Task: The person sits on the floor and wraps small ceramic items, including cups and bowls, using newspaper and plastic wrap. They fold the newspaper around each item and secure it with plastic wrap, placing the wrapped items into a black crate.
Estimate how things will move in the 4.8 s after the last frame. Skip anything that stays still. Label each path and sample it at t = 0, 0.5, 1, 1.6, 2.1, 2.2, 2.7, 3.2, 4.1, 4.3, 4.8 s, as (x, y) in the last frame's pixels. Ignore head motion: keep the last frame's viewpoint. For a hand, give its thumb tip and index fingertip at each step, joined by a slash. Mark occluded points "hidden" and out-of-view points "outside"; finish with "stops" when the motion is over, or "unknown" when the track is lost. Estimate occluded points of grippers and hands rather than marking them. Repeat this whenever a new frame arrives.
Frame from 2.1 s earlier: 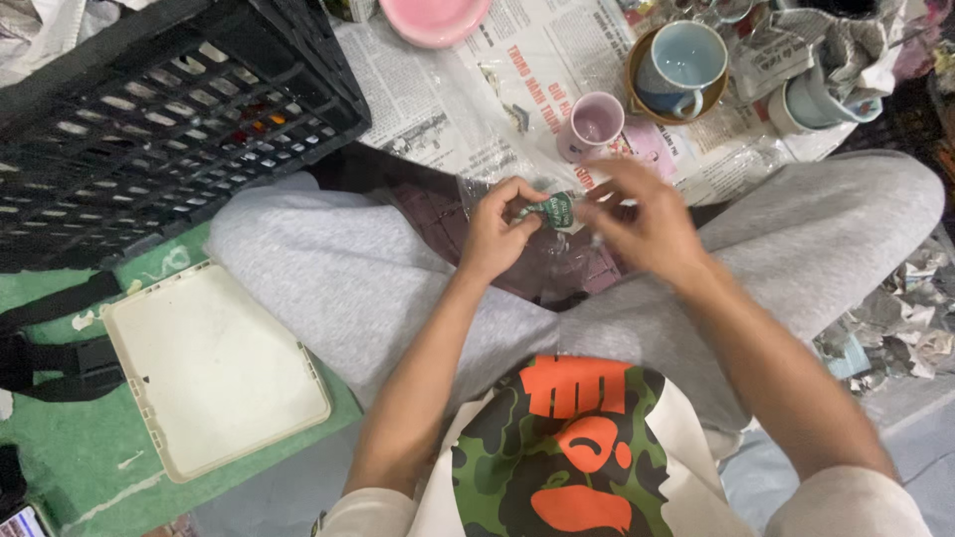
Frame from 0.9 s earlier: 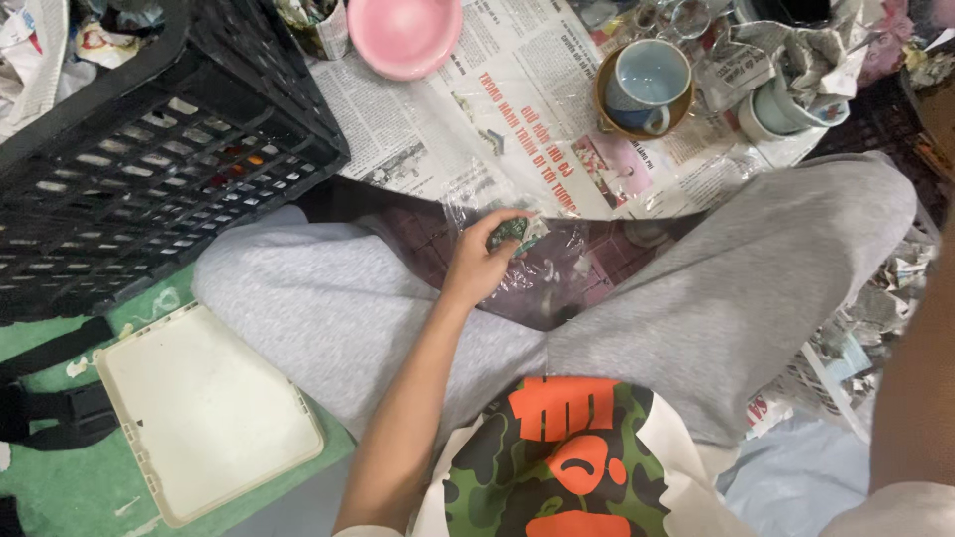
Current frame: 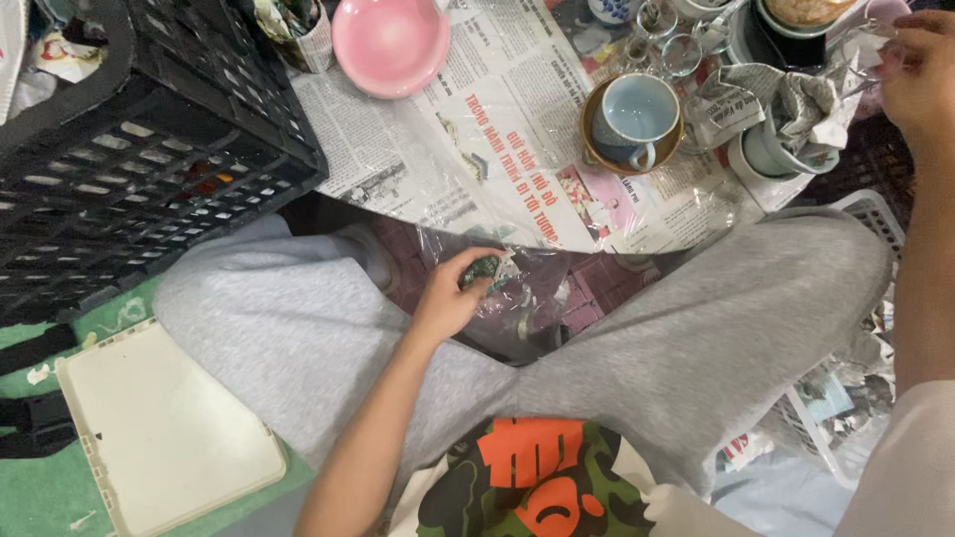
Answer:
small green patterned ceramic piece: (482, 272) (483, 275) (510, 276) hidden hidden hidden hidden hidden hidden hidden hidden
left hand: (487, 283)/(500, 258) (494, 287)/(503, 260) (499, 291)/(515, 260) (525, 320)/(528, 287) (506, 284)/(509, 268) (506, 283)/(509, 269) (507, 290)/(510, 279) (505, 289)/(507, 277) (459, 258)/(457, 208) (448, 257)/(444, 212) (435, 255)/(435, 214)
right hand: (881, 53)/(885, 48) (884, 59)/(889, 22) unknown

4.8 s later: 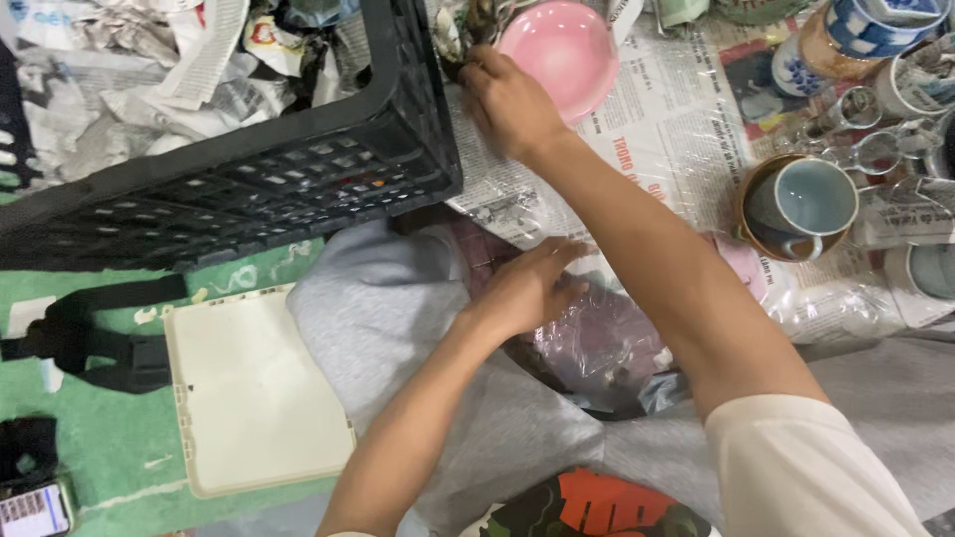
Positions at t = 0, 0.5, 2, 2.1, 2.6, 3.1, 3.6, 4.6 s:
newspaper piece with green and yellow print: (482, 25) (530, 123) (656, 210) (664, 256) (638, 309) (615, 275) (641, 269) (647, 289)
newspaper piece with blue patch and red lettering: (455, 42) (500, 152) (511, 157) stops
left hand: (579, 292)/(585, 249) (573, 287)/(572, 245) (613, 316)/(585, 217) (628, 329)/(617, 230) (647, 302)/(661, 298) (618, 259)/(629, 250) (609, 255)/(630, 242) (615, 272)/(626, 267)
right hand: (474, 99)/(468, 74) (524, 201)/(519, 180) (698, 232)/(717, 200) (717, 273)/(731, 241) (681, 318)/(687, 276) (655, 332)/(660, 313) (709, 286)/(715, 284) (663, 310)/(670, 284)

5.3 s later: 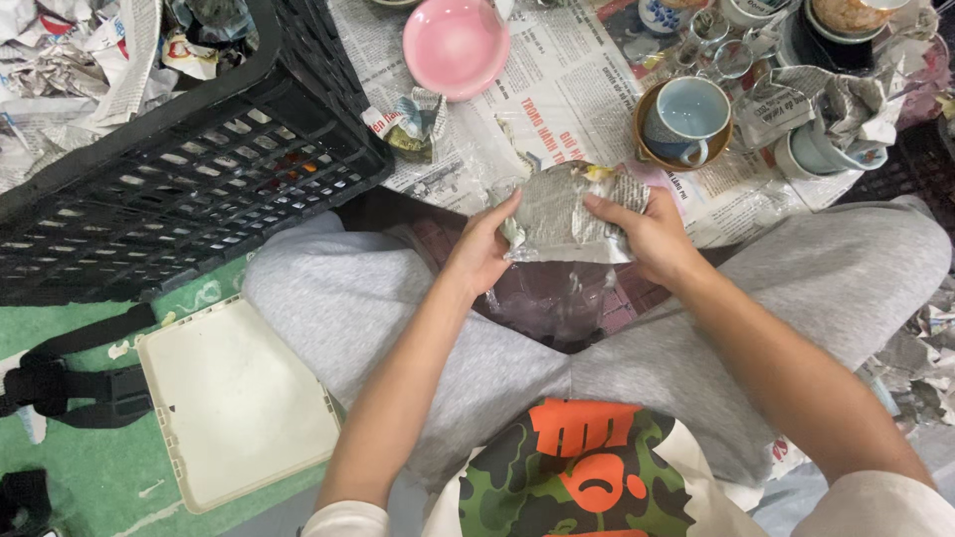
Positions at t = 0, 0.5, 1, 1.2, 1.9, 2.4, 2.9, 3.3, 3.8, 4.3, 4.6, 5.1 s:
newspaper piece with green and yellow print: (575, 213) (588, 209) (619, 196) (630, 227) (644, 251) outside (946, 151) (944, 147) (918, 140) (951, 145) (720, 228) (558, 223)
small clear glass: hidden hidden (517, 236) (520, 216) (594, 224) outside (924, 36) stops
left hand: (513, 196)/(531, 198) (527, 208)/(531, 199) (521, 206)/(531, 203) (523, 203)/(534, 189) (571, 260)/(576, 212) (571, 250)/(579, 215) (573, 257)/(577, 222) (572, 264)/(576, 229) (571, 266)/(575, 231) (568, 266)/(573, 231) (566, 255)/(576, 212) (530, 221)/(530, 212)
right hand: (592, 201)/(585, 189) (617, 195)/(609, 178) (667, 175)/(655, 149) (667, 197)/(645, 178) (618, 234)/(616, 210) outside outside outside (916, 55)/(934, 39) outside (706, 159)/(720, 126) (581, 221)/(582, 182)

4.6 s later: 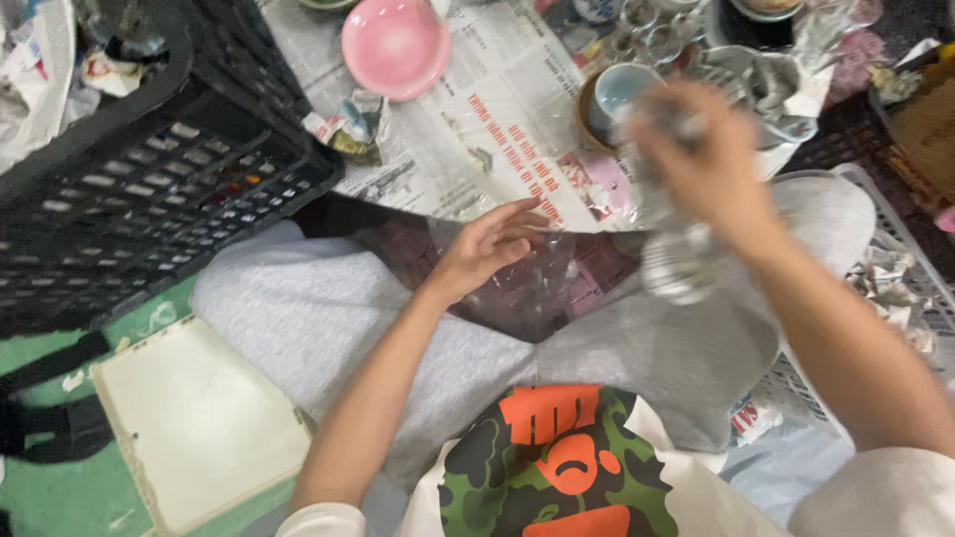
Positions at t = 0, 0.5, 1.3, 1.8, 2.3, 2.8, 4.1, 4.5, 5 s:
newspaper piece with green and yellow print: (671, 209) (517, 215) (487, 253) (504, 246) (520, 233) (512, 229) (537, 233) (535, 238) (548, 230)
left hand: (525, 246)/(534, 202) (488, 215)/(489, 205) (483, 219)/(504, 202) (448, 200)/(500, 194) (500, 249)/(518, 224) (491, 214)/(504, 210) (509, 245)/(518, 212) (518, 235)/(524, 206) (518, 231)/(520, 221)
right hand: (653, 141)/(665, 107) (537, 211)/(536, 172) (540, 289)/(514, 273) (557, 278)/(513, 249) (528, 248)/(542, 216) (533, 244)/(529, 219) (546, 223)/(536, 207) (543, 234)/(530, 221) (543, 245)/(534, 216)

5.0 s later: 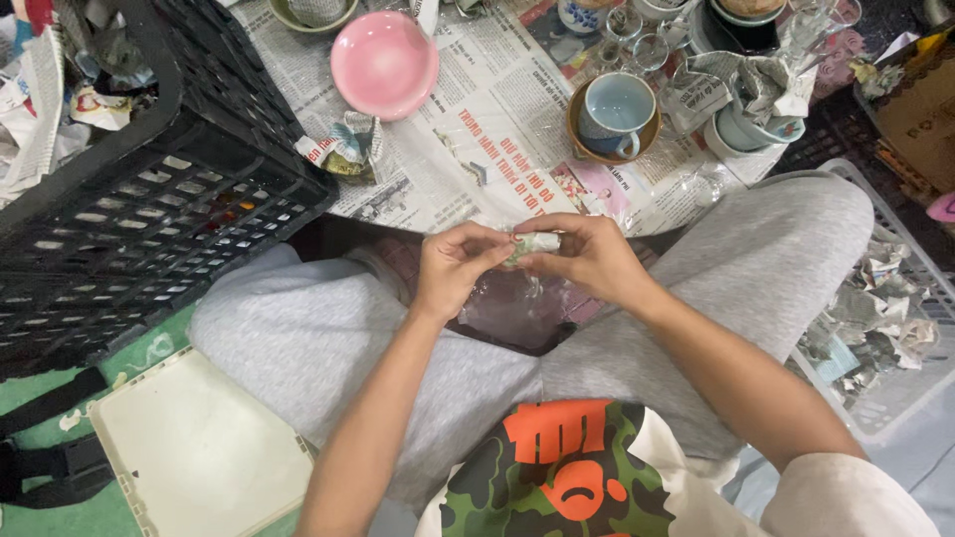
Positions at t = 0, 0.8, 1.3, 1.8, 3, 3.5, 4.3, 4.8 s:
newspaper piece with green and yellow print: (533, 246) (527, 249) (521, 249) (517, 256) (823, 22) (806, 27) hidden hidden
left hand: (504, 249)/(505, 239) (498, 246)/(502, 241) (503, 257)/(508, 246) (494, 249)/(502, 238) (528, 277)/(528, 253) (525, 281)/(526, 254) (427, 219)/(417, 190) (342, 214)/(340, 205)
right hand: (528, 261)/(518, 234) (523, 264)/(513, 238) (531, 256)/(521, 243) (531, 277)/(517, 248) (853, 33)/(854, 14) (857, 21)/(860, 7) (471, 221)/(464, 203) (360, 195)/(353, 177)

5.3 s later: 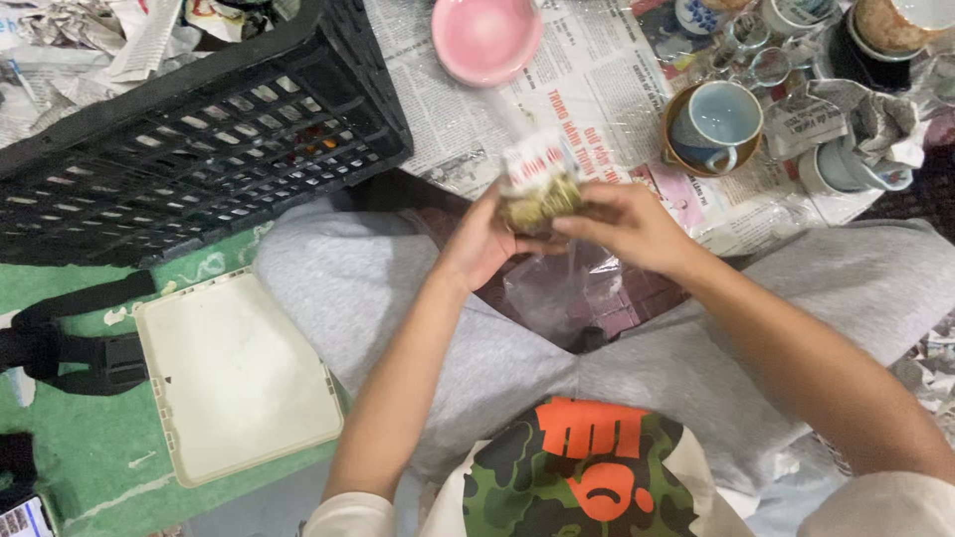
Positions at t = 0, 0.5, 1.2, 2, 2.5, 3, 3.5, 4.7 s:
newspaper piece with blue patch and red lettering: (539, 186) (580, 197) (554, 246) (581, 273) (556, 226) (558, 210) (566, 228) (577, 262)
white cup with blue stripes: hidden hidden (527, 187) (568, 214) (600, 189) (620, 170) stops
left hand: (502, 174)/(544, 165) (557, 215)/(555, 170) (506, 171)/(532, 166) (541, 192)/(563, 193) (536, 203)/(528, 165) (533, 211)/(539, 185) (538, 214)/(548, 175) (527, 257)/(572, 208)
right hand: (562, 227)/(552, 215) (602, 255)/(608, 213) (589, 323)/(587, 298) (585, 244)/(576, 239) (609, 222)/(610, 206) (618, 213)/(613, 192) (623, 224)/(628, 164) (615, 233)/(608, 229)

